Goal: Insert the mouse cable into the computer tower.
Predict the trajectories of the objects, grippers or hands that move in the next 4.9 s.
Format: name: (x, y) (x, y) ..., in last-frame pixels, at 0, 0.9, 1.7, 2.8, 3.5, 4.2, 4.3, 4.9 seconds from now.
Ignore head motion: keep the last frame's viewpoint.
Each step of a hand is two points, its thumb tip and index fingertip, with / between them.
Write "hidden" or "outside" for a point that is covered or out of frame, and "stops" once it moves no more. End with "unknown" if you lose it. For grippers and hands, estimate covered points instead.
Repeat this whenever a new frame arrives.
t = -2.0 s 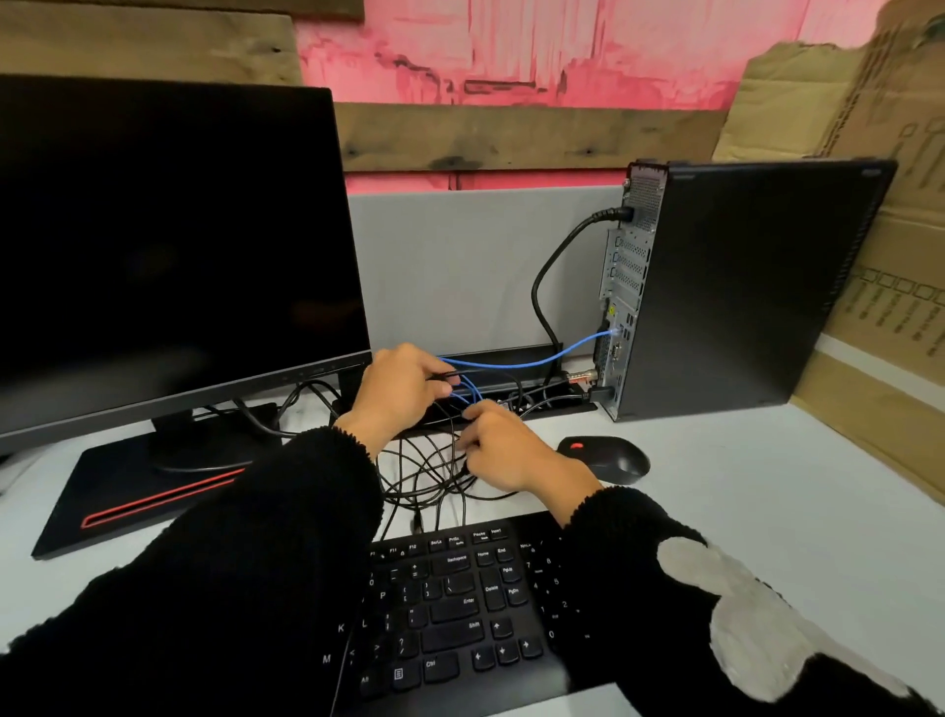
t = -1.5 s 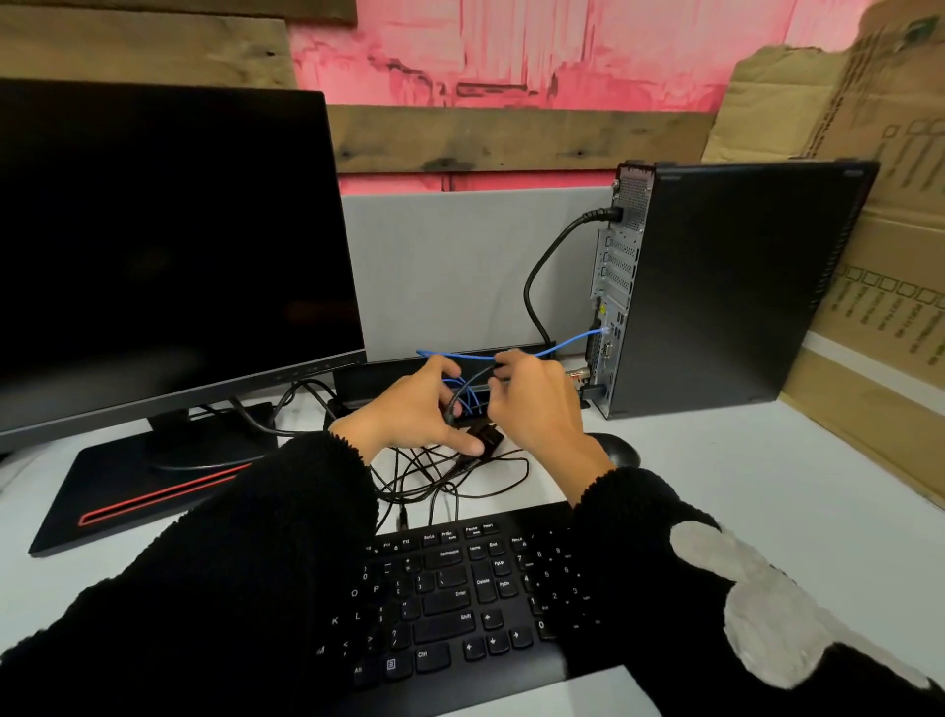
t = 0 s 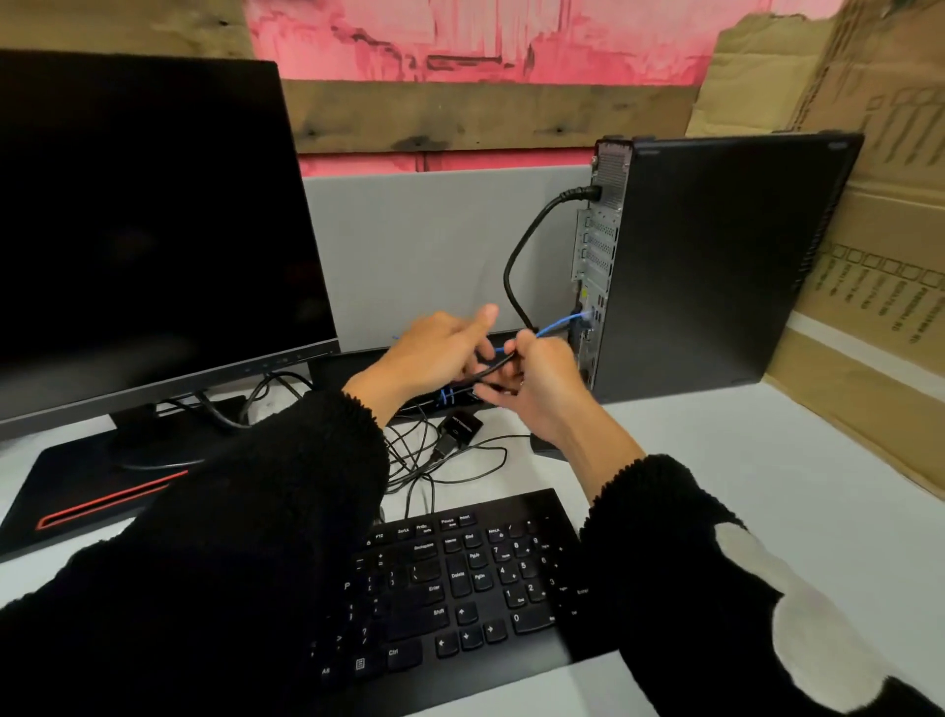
thick black display cable: (480, 374) (545, 331) (571, 375) (572, 381) (574, 382) (568, 376) stops
left hand: (492, 303)/(491, 363) (535, 342)/(521, 372) (559, 382)/(556, 377) (561, 374)/(564, 368) (567, 380)/(567, 366) (562, 382)/(552, 402) (562, 382)/(558, 405) (563, 381)/(560, 405)
right hand: (517, 347)/(504, 349) (608, 298)/(597, 297) (624, 206)/(637, 149) stops

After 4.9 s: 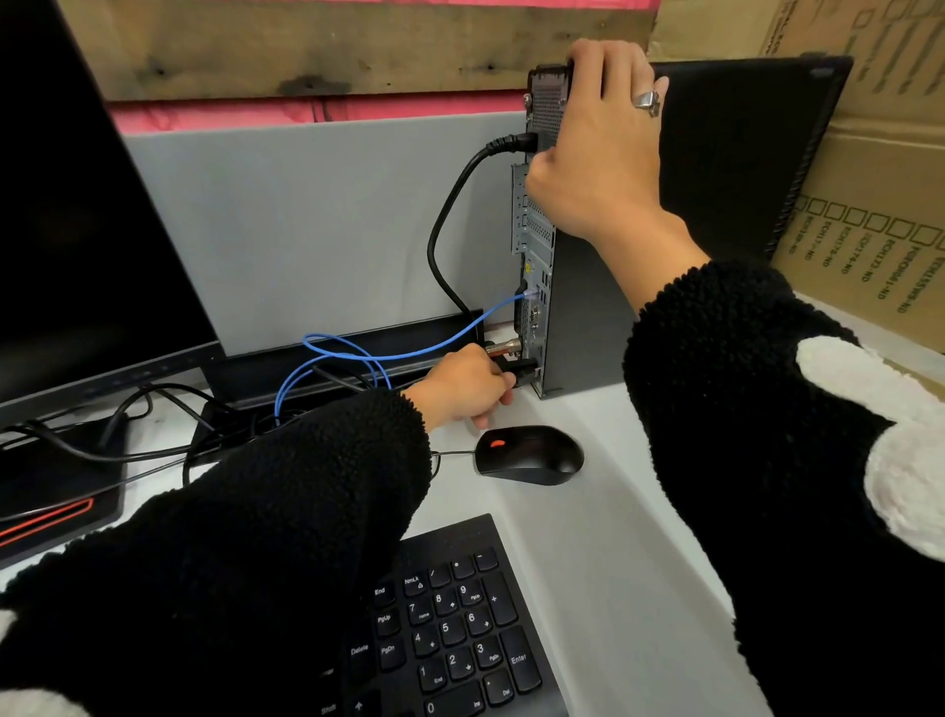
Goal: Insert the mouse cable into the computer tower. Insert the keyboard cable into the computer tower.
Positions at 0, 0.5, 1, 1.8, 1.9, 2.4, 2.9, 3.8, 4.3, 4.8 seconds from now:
thick black display cable: (514, 365) (520, 369) (517, 369) (521, 371) (521, 378) (529, 371) (525, 365) (526, 368) (405, 423) (405, 423)
thin black mouse cable: (452, 452) (452, 452) (452, 452) (452, 452) (452, 452) (452, 452) (452, 452) (452, 452) (452, 452) (326, 502)
left hand: (509, 374)/(506, 403) (516, 391)/(508, 379) (516, 370)/(508, 385) (531, 379)/(524, 359) (527, 385)/(529, 359) (501, 380)/(512, 364) (527, 377)/(518, 352) (521, 368)/(509, 374) (389, 388)/(397, 384) (273, 573)/(308, 500)
right hand: (564, 155)/(571, 75) (560, 157)/(570, 74) (554, 156)/(569, 74) (558, 156)/(573, 68) (556, 158)/(573, 66) (555, 156)/(574, 65) (562, 155)/(571, 72) (557, 116)/(571, 87) (490, 224)/(497, 180) (355, 515)/(342, 488)

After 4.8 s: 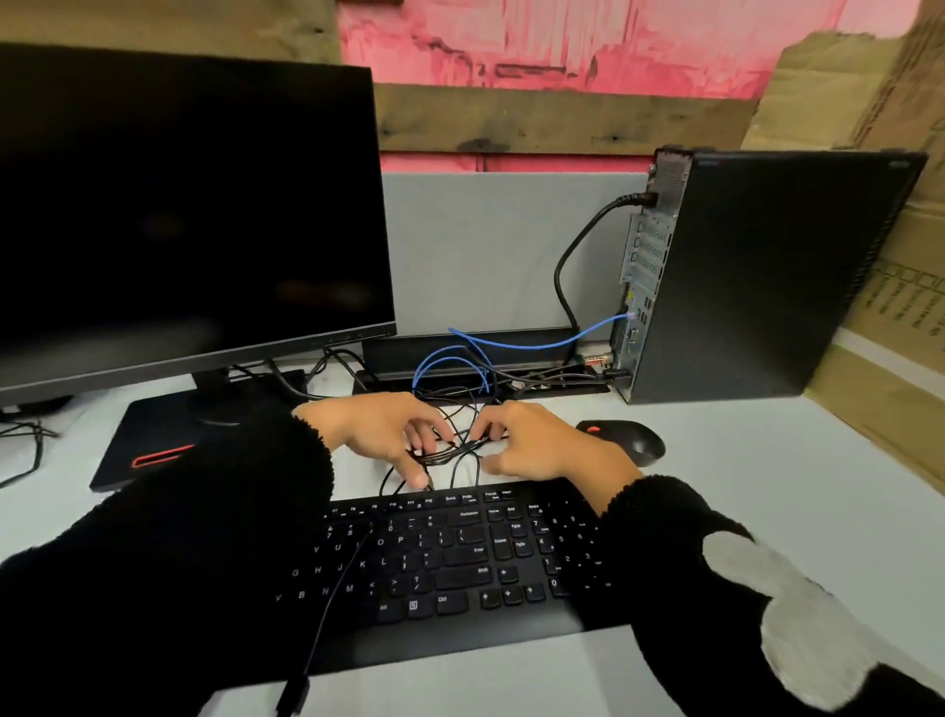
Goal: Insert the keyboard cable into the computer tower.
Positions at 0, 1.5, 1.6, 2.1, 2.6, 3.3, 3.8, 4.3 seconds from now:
thin black mouse cable: (470, 444) (521, 386) (526, 367) (544, 325) (571, 317) (565, 451) (575, 458) (578, 453)
left hand: (429, 487)/(447, 446) (455, 338)/(432, 303) (485, 338)/(481, 335) (492, 345)/(506, 357) (577, 303)/(584, 318) (609, 308)/(605, 330) (617, 314)/(611, 330) (616, 317)/(615, 338)
right hand: (485, 460)/(474, 440) (548, 330)/(561, 314) (559, 311)/(576, 291) (607, 240)/(642, 205) (613, 287)/(619, 276) (746, 160)/(722, 147) stops

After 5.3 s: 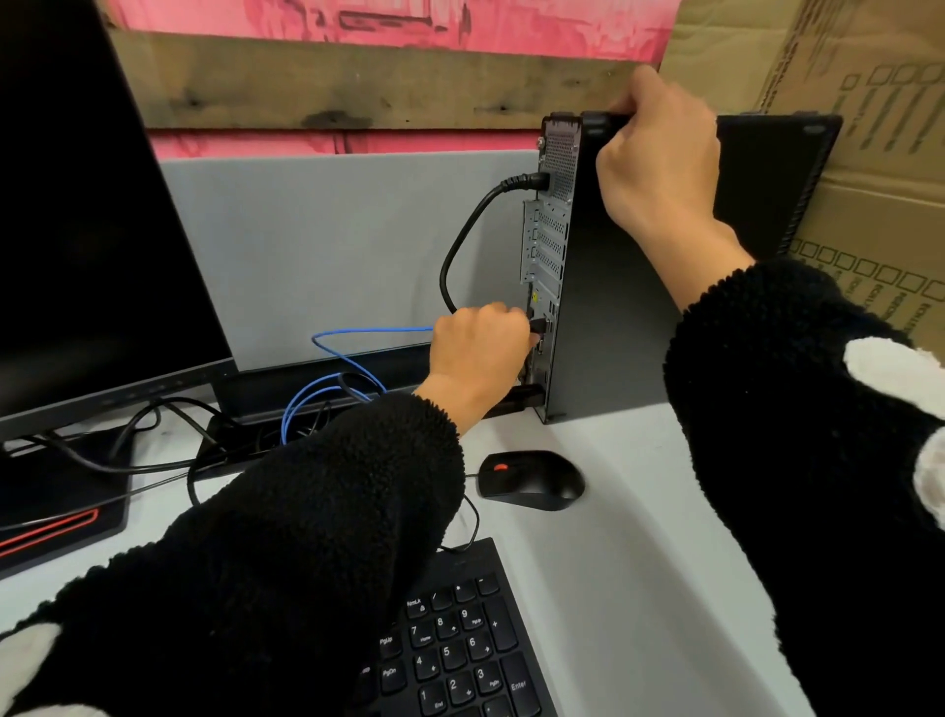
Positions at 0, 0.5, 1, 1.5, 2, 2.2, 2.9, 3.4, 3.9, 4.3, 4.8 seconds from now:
thin black mouse cable: (472, 510) (469, 510) (464, 506) (468, 510) (426, 401) stops
black keyboard USB cable: (210, 571) (210, 571) (210, 571) (210, 571) (210, 571) (210, 571) (176, 630) (230, 581) (297, 531) (305, 520) (210, 567)
left hand: (531, 329)/(504, 336) (514, 328)/(515, 328) (512, 334)/(513, 329) (527, 333)/(530, 315) (465, 373)/(476, 332) (427, 406)/(436, 379) (217, 601)/(237, 560) (282, 534)/(275, 493) (269, 491)/(283, 507) (307, 502)/(308, 488) (163, 411)/(156, 420)
right hand: (650, 130)/(627, 118) (647, 128)/(626, 114) (647, 130)/(625, 113) (642, 132)/(620, 115) (578, 179)/(587, 129) (487, 309)/(474, 298) (291, 564)/(273, 575) (286, 565)/(292, 564) (394, 515)/(373, 514) (363, 506)/(345, 484) (319, 516)/(340, 523)

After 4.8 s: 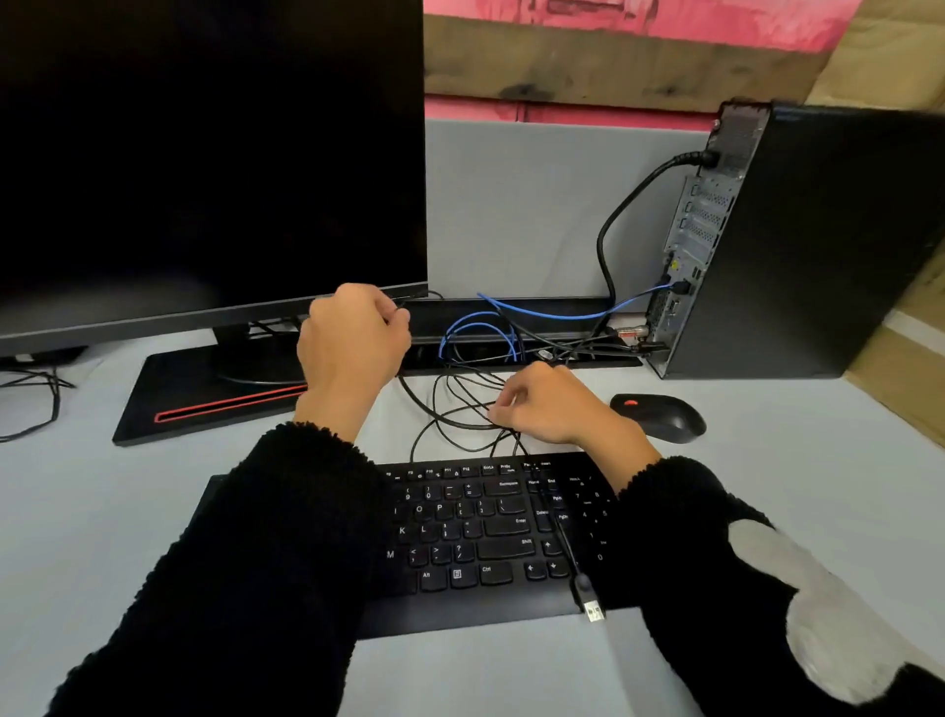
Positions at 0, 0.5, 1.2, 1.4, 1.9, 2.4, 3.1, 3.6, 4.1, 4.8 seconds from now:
black keyboard USB cable: (443, 418) (475, 340) (464, 331) (453, 334) (558, 328) (645, 301) (676, 286) stops
left hand: (404, 308)/(395, 314) (448, 378)/(441, 384) (456, 283)/(473, 287) (457, 294)/(477, 291) (581, 330)/(571, 312) (647, 305)/(641, 312) (668, 283)/(665, 286) (674, 285)/(672, 277) (664, 291)/(664, 285) (669, 279)/(651, 291)
right hand: (489, 411)/(501, 421) (503, 309)/(501, 332) (496, 352)/(491, 348) (533, 322)/(522, 327) (573, 331)/(558, 322) (654, 309)/(653, 291) (753, 141)/(770, 90) (780, 103)/(756, 107) stops

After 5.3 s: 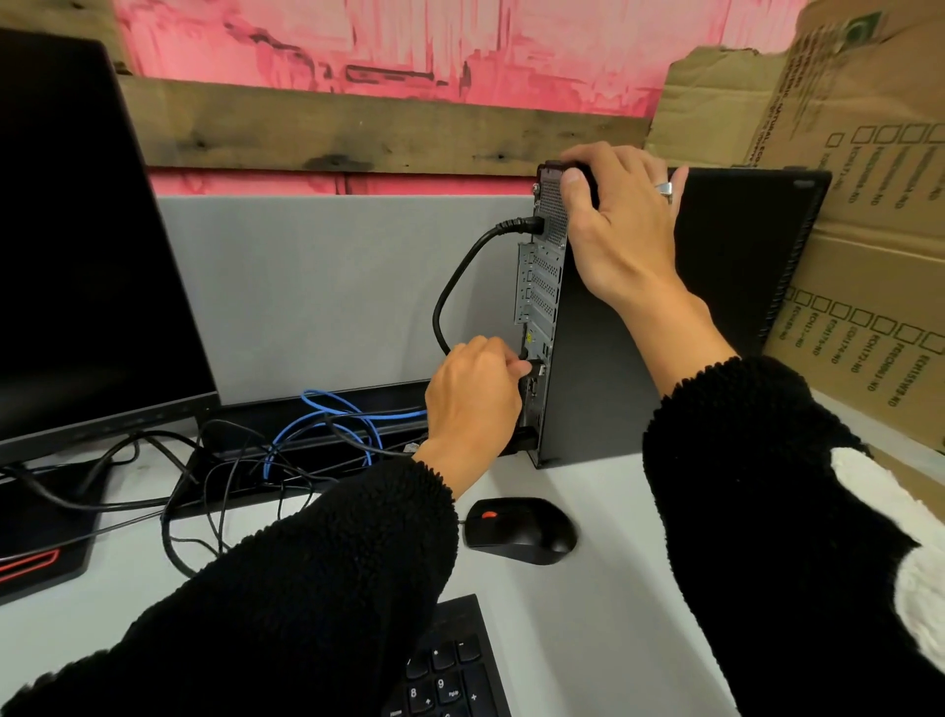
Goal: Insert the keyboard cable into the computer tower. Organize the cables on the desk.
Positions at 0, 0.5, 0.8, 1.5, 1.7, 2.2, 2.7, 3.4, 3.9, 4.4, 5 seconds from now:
thin black mouse cable: (434, 517) (434, 517) (434, 517) (434, 517) (434, 517) (434, 517) (349, 522) (343, 513) (337, 507) (351, 503) (337, 525)
black keyboard USB cable: (532, 365) (534, 369) (532, 369) (527, 368) (236, 452) (236, 452) (259, 560) (312, 446) (289, 470) (312, 450) (330, 478)
blue ethernet cable: (343, 414) (343, 414) (343, 414) (343, 414) (343, 414) (343, 414) (343, 414) (343, 414) (343, 414) (352, 434) (343, 437)
left hand: (521, 355)/(508, 362) (524, 367)/(512, 373) (509, 378)/(512, 371) (522, 369)/(519, 352) (501, 364)/(499, 345) (349, 436)/(351, 415) (249, 651)/(257, 494) (310, 458)/(319, 416) (275, 468)/(298, 428) (301, 446)/(314, 426) (338, 471)/(331, 481)
right hand: (581, 172)/(564, 170) (575, 167)/(558, 172) (586, 163)/(571, 156) (577, 166)/(564, 170) (563, 191)/(584, 147) (467, 404)/(454, 405) (341, 564)/(329, 528) (352, 513)/(350, 502) (354, 473)/(382, 445) (370, 464)/(377, 475) (332, 503)/(338, 498)

